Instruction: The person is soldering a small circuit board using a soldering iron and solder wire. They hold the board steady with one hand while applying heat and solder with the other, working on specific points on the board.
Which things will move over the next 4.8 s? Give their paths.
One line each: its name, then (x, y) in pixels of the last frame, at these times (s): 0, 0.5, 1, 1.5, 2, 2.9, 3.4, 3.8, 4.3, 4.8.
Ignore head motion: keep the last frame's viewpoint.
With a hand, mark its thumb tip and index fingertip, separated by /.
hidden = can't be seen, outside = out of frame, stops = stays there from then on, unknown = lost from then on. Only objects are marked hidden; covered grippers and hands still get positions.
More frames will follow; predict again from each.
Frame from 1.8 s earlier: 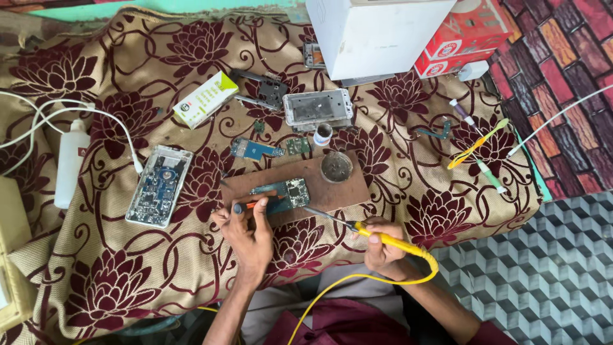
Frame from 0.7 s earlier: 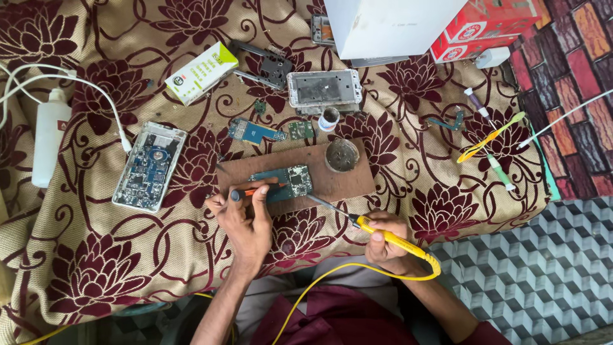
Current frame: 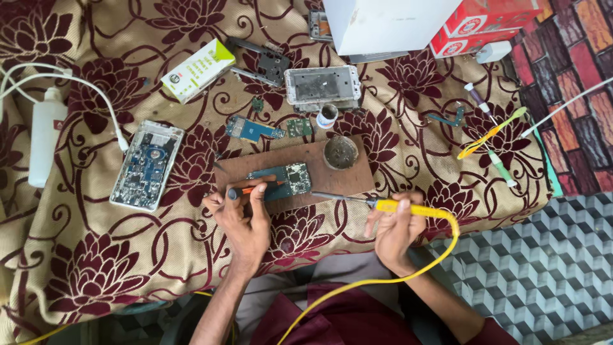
right hand: (406, 203)/(394, 199) (399, 183)/(383, 189) (393, 189)/(380, 194) (398, 190)/(387, 196) (395, 195)/(387, 199) (360, 187)/(372, 198) (327, 152)/(343, 167) (322, 153)/(337, 165) (341, 143)/(355, 161) (352, 134)/(354, 153)

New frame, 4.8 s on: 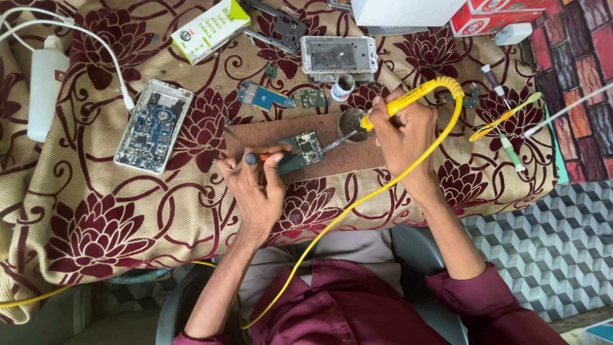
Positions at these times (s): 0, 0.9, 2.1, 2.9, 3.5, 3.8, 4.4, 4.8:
right hand: (375, 103)/(376, 123) (393, 123)/(390, 147) (417, 172)/(393, 167) (392, 197)/(384, 185) (392, 197)/(385, 185) (401, 194)/(391, 181) (392, 193)/(384, 183) (392, 193)/(384, 182)

